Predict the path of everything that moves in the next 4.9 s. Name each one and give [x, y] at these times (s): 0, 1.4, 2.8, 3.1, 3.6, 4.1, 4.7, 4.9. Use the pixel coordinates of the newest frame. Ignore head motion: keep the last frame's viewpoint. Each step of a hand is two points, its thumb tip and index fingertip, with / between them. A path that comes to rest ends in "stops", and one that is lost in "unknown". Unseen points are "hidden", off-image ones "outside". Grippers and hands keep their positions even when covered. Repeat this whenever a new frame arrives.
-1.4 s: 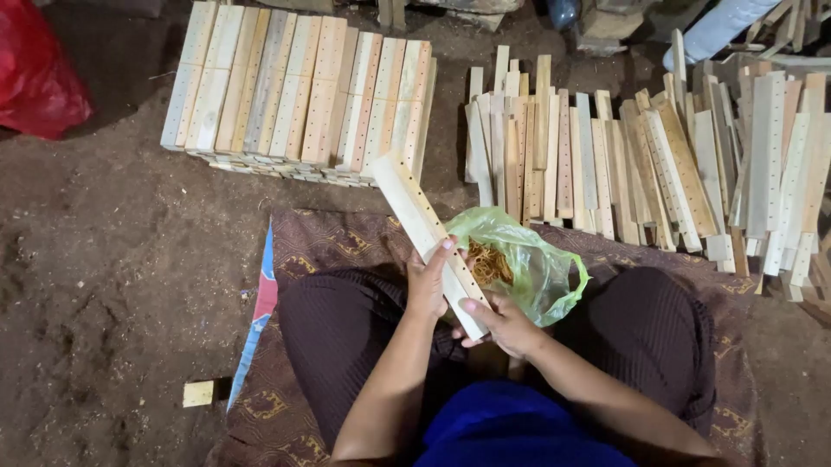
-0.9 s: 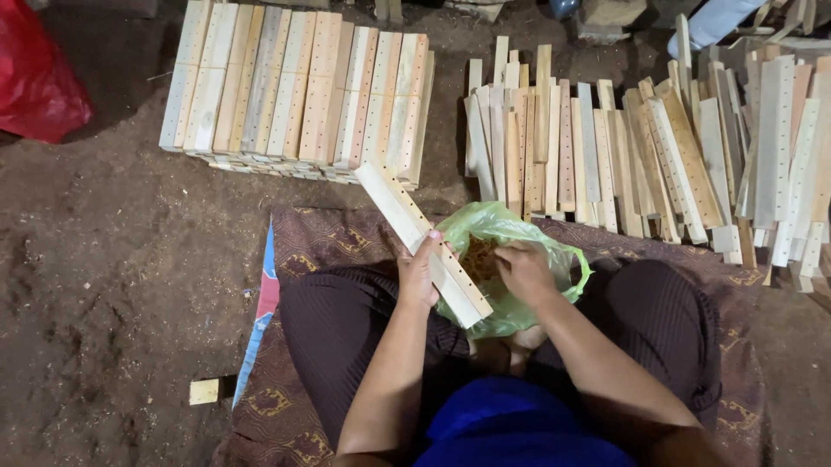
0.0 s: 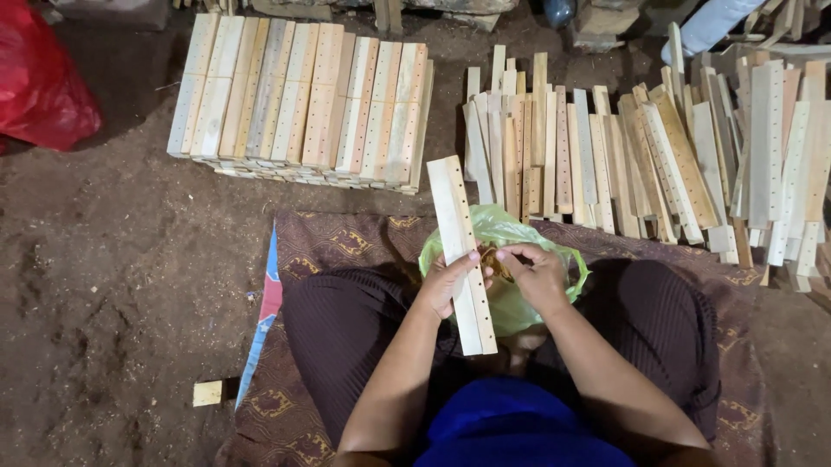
bundle of pale drilled wooden slats: [461, 256] [471, 257] [482, 270] [482, 275] [492, 279] [475, 257] [496, 246] [496, 257]
thin orange rubber band: [493, 258] [514, 261] [508, 191] [505, 194] [522, 211] [484, 219] [521, 176] [523, 182]
left hand: [479, 253]/[477, 243] [487, 265]/[476, 257] [494, 289]/[485, 282] [496, 291]/[486, 286] [503, 304]/[496, 298] [493, 262]/[484, 263] [516, 264]/[502, 271] [510, 278]/[493, 282]
right hand: [500, 254]/[503, 249] [533, 234]/[519, 248] [498, 198]/[496, 179] [495, 204]/[494, 181] [512, 222]/[506, 207] [496, 234]/[513, 251] [538, 176]/[559, 159] [531, 176]/[542, 156]

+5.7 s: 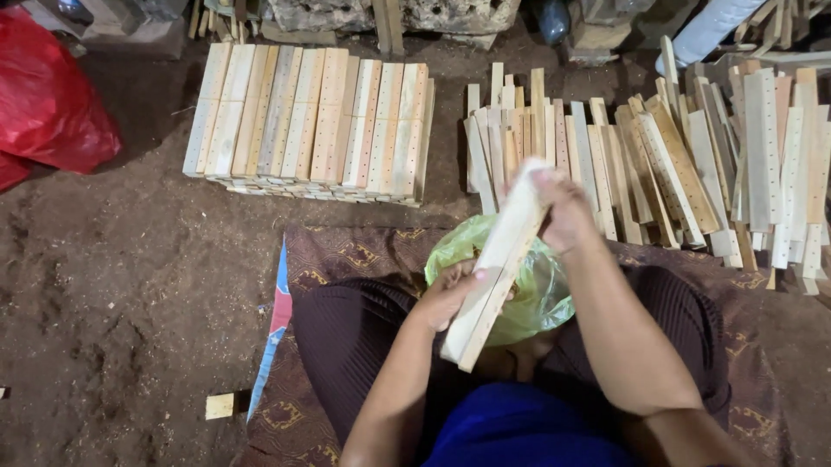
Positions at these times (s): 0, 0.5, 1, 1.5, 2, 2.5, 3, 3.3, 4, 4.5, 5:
bundle of pale drilled wooden slats: [500, 262] [530, 221] [531, 220] [483, 260] [437, 248] [430, 236] [418, 236] [419, 235] [426, 240] [507, 261] [522, 249]
thin orange rubber band: hidden hidden hidden hidden hidden hidden [391, 211] [394, 211] [403, 211] [515, 226] hidden
left hand: [492, 271]/[494, 271] [417, 251]/[446, 263] [439, 257]/[443, 274] [470, 200]/[471, 194] [415, 218]/[416, 206] [419, 202]/[421, 188] [398, 200]/[407, 190] [356, 200]/[396, 182] [414, 229]/[411, 215] [513, 309]/[509, 296] [495, 321]/[488, 313]
right hand: [537, 175]/[539, 176] [584, 174]/[569, 173] [546, 189]/[533, 196] [502, 206]/[489, 228] [571, 234]/[511, 230] [515, 244]/[476, 273] [483, 292]/[471, 284] [480, 312]/[470, 297] [476, 302]/[465, 295] [548, 183]/[534, 196] [548, 210]/[530, 213]

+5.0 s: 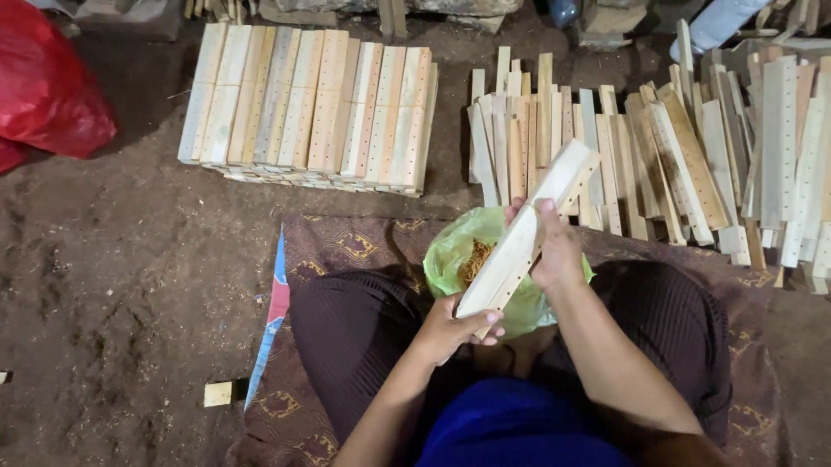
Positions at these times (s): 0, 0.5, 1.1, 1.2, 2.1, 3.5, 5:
bundle of pale drilled wooden slats: [525, 241] [521, 238] [520, 236] [501, 228] [359, 96] [361, 101] [362, 103]
tan wooden slat: hidden hidden hidden hidden hidden [523, 94] [560, 96]
thin orange rubber band: hidden hidden [522, 227] [504, 214] [358, 83] [362, 86] [364, 92]
left hand: [495, 314]/[488, 305] [497, 321]/[489, 315] [503, 318]/[497, 311] [494, 306]/[488, 300] [353, 162]/[345, 171] [348, 171]/[320, 176] [520, 208]/[532, 169]
right hand: [553, 201]/[534, 204] [520, 219]/[502, 224] [565, 194]/[515, 204] [529, 204]/[525, 214] [367, 97]/[382, 91] [337, 115]/[364, 81] [556, 155]/[565, 159]

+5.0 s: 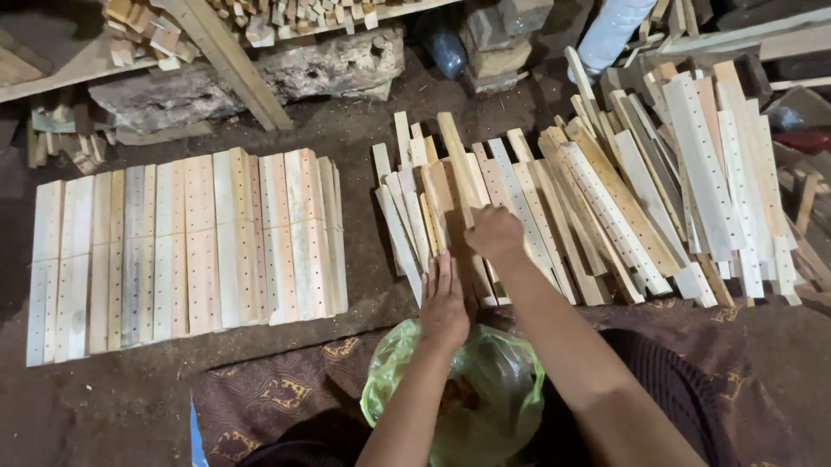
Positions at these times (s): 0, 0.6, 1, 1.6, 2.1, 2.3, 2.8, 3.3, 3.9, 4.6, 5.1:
tan wooden slat: [461, 175] [422, 258] [413, 291] [407, 293] [384, 299] [391, 311] hidden hidden hidden hidden hidden
cream drilled wooden slat: hidden [478, 221] [470, 220] [469, 230] [401, 291] [409, 300] [368, 328] [382, 329] [385, 312] [355, 325] [368, 326]
grey-white wooden slat: hidden hidden hidden hidden hidden hidden hidden [419, 230] [405, 307] [381, 310] [393, 314]
left hand: [452, 307]/[453, 258] [446, 273]/[432, 258] [429, 303]/[423, 290] [416, 303]/[419, 295] [403, 310]/[419, 303] [433, 326]/[424, 317] [384, 334]/[398, 327] [383, 330]/[401, 332] [397, 329]/[400, 326] [392, 331]/[382, 325] [400, 335]/[392, 329]
right hand: [478, 228]/[490, 227] [481, 324]/[485, 315] [495, 293]/[497, 286] [491, 292]/[499, 297] [453, 390]/[455, 361] [460, 406]/[466, 363] [447, 401]/[435, 392] [441, 295]/[442, 287] [423, 347]/[425, 332] [453, 275]/[457, 267] [459, 275]/[458, 275]

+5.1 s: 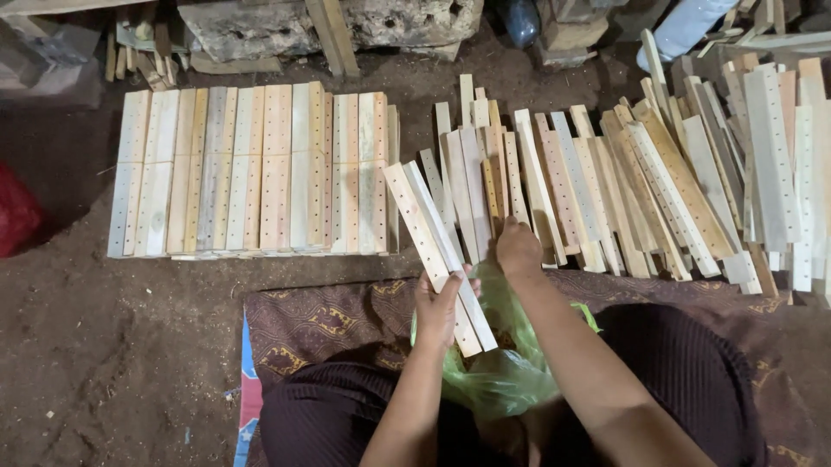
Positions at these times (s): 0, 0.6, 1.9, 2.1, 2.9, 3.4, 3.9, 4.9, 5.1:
cream drilled wooden slat: [432, 259] [448, 260] [445, 298] [441, 299] [439, 294] [431, 309] [423, 312] [476, 367] [405, 325]
grey-white wooden slat: [451, 256] [477, 271] hidden hidden hidden hidden hidden hidden hidden
pinkish wooden slat: [515, 188] [489, 276] [476, 324] [471, 320] [466, 305] [452, 322] [440, 325] [502, 392] [424, 335]
left hand: [461, 273]/[450, 268] [457, 282]/[456, 280] [487, 313]/[468, 305] [479, 315]/[461, 307] [491, 322]/[469, 309] [444, 283]/[435, 273] [434, 282]/[424, 277] [499, 343]/[491, 334] [417, 293]/[404, 287]
right hand: [512, 229]/[509, 231] [491, 271]/[495, 256] [509, 414]/[506, 376] [505, 408]/[500, 374] [487, 372]/[483, 365] [477, 388]/[472, 380] [484, 367]/[460, 367] [522, 244]/[505, 229] [505, 310]/[497, 306]

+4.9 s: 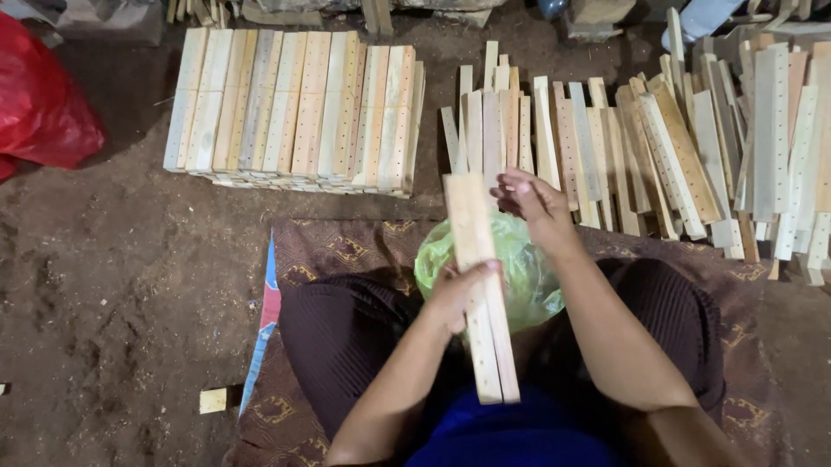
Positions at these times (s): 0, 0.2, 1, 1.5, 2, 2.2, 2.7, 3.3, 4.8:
cream drilled wooden slat: [473, 288] [413, 248] [442, 267] [454, 272] [470, 278] [475, 282] [466, 282] [474, 262] [465, 263]
pinkish wooden slat: [492, 287] [430, 240] [460, 265] [473, 271] [486, 282] [491, 286] [483, 286] [492, 262] [479, 263]
thin orange rubber band: hidden hidden [475, 261] [495, 258] [507, 205] [513, 214] [489, 237] [490, 212] [482, 194]
left hand: [495, 265]/[489, 264] [427, 218]/[416, 217] [463, 246]/[456, 241] [478, 254]/[468, 251] [485, 286]/[477, 272] [503, 299]/[487, 282] [485, 288]/[477, 274] [499, 257]/[481, 241] [483, 264]/[469, 249]
right hand: [524, 180]/[511, 168] [504, 246]/[497, 244] [478, 263]/[479, 260] [522, 227]/[523, 241] [499, 226]/[509, 174] [494, 230]/[490, 196] [489, 251]/[498, 270] [512, 209]/[521, 180] [482, 178]/[476, 172]

